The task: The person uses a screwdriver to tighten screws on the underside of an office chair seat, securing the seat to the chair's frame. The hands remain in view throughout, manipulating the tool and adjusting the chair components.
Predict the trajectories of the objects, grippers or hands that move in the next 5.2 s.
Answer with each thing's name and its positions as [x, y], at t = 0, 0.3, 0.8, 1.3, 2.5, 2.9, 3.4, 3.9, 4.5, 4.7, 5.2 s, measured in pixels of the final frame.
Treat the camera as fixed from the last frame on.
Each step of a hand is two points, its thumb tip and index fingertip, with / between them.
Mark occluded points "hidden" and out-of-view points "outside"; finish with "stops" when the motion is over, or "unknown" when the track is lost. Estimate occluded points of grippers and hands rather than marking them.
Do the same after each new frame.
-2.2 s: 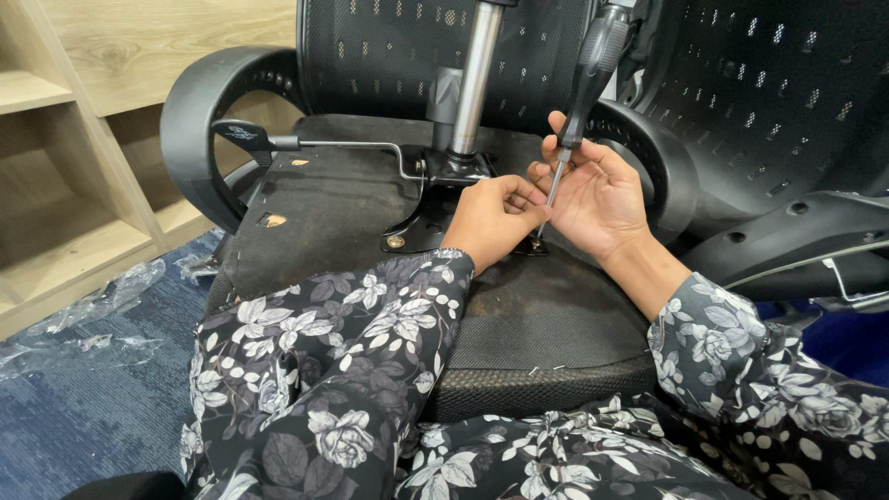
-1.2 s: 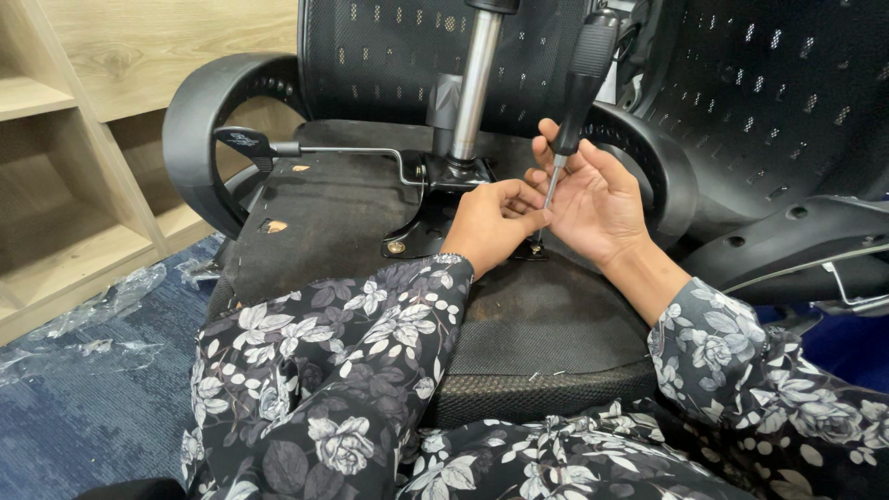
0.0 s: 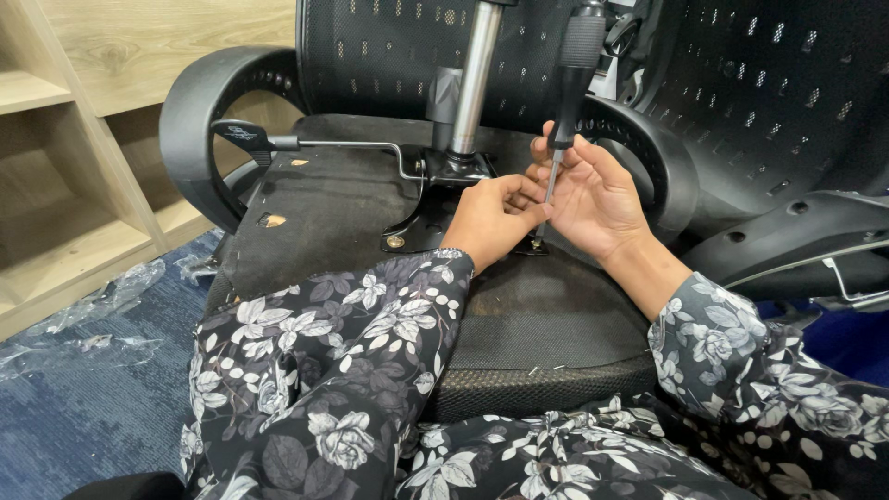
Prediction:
right hand: [578, 139]/[553, 131] [577, 140]/[557, 132] [578, 134]/[551, 125] [587, 135]/[552, 129] [583, 136]/[556, 111] [581, 143]/[564, 129] [585, 142]/[558, 125] [575, 145]/[555, 124] [581, 142]/[549, 125] [579, 147]/[556, 129] [582, 138]/[547, 122]

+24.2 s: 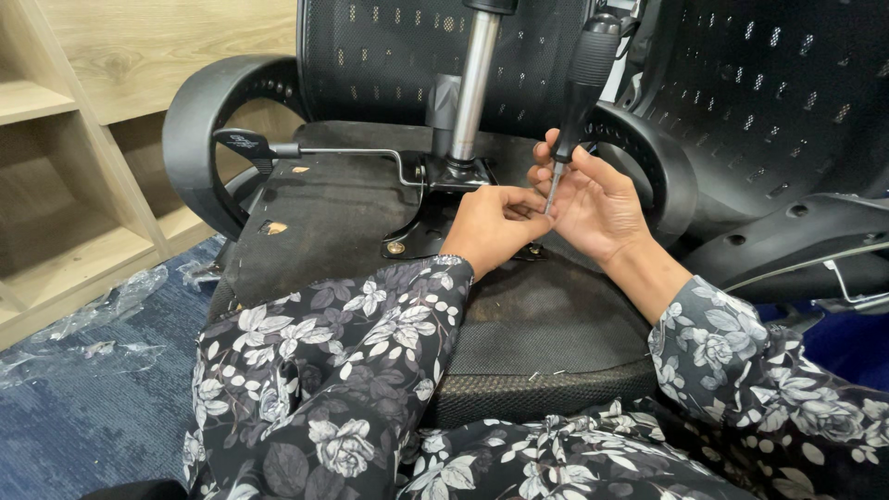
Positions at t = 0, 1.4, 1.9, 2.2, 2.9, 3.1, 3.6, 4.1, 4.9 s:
right hand: [578, 153]/[556, 139] [575, 154]/[563, 135] [590, 136]/[553, 131] [581, 144]/[552, 138] [578, 145]/[550, 134] [576, 146]/[547, 136] [572, 153]/[558, 142] [579, 145]/[548, 140] [565, 161]/[548, 149]

